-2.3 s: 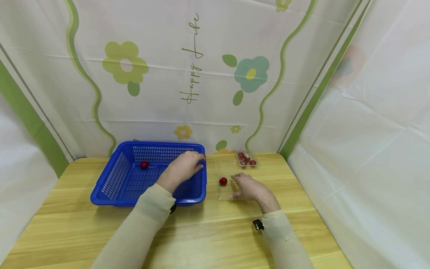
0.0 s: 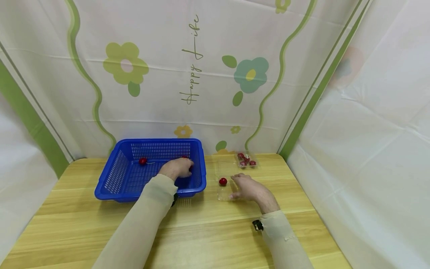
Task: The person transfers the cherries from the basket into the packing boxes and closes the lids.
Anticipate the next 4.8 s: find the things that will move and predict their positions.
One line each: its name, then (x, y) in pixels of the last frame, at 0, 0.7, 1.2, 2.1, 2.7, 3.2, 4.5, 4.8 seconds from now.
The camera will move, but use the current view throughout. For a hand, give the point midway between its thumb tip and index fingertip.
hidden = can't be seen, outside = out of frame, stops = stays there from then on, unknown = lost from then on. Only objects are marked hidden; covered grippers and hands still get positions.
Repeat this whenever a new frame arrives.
red cherry: (191, 169) (189, 173) (188, 176) (190, 174) (191, 172) (197, 170) (224, 185) hidden
left hand: (191, 173) (189, 177) (187, 181) (189, 181) (193, 175) (200, 171) (226, 188) (226, 191)

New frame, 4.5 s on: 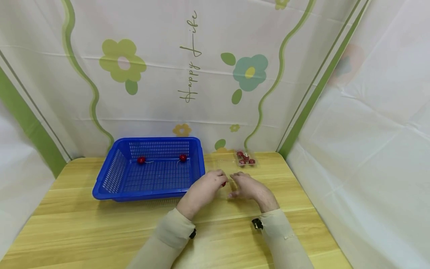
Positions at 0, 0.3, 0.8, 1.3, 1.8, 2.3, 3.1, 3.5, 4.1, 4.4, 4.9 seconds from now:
left hand: (225, 187) (225, 190) (225, 194) (226, 182) (223, 182) (228, 188) (217, 172) (197, 168) (177, 167) (169, 168) (153, 167)

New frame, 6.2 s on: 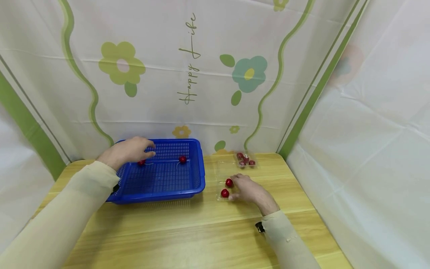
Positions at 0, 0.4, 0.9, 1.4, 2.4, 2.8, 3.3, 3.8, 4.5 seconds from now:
red cherry: (141, 162) (141, 162) (141, 162) hidden hidden (147, 164) (152, 160) (154, 158) (161, 166)
left hand: (152, 153) (153, 154) (145, 161) (142, 165) (139, 172) (145, 169) (151, 166) (154, 165) (164, 171)

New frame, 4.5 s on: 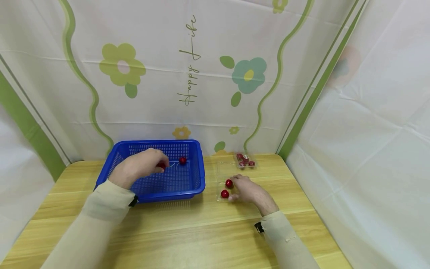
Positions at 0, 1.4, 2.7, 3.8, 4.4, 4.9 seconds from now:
red cherry: (161, 166) (194, 176) (220, 186) hidden hidden (222, 188)
left hand: (164, 172) (198, 180) (224, 188) (225, 191) (226, 190) (223, 185)

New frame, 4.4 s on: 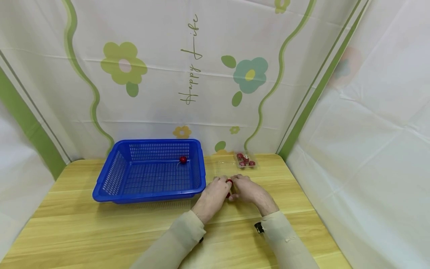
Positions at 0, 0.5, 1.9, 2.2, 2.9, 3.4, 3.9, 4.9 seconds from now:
left hand: (226, 190) (223, 184) (197, 157) (195, 156) (189, 158) (185, 162) (185, 166) (183, 169)

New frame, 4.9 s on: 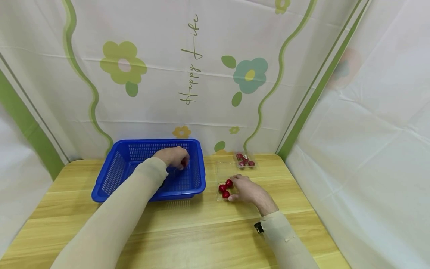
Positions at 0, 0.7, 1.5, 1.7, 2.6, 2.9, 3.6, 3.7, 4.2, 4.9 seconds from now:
red cherry: (183, 162) (185, 156) (192, 154) (194, 155) (207, 165) (210, 168) (221, 178) (223, 180) hidden hidden
left hand: (182, 169) (186, 163) (194, 159) (197, 160) (210, 169) (214, 172) (224, 182) (225, 182) (229, 184) (226, 186)

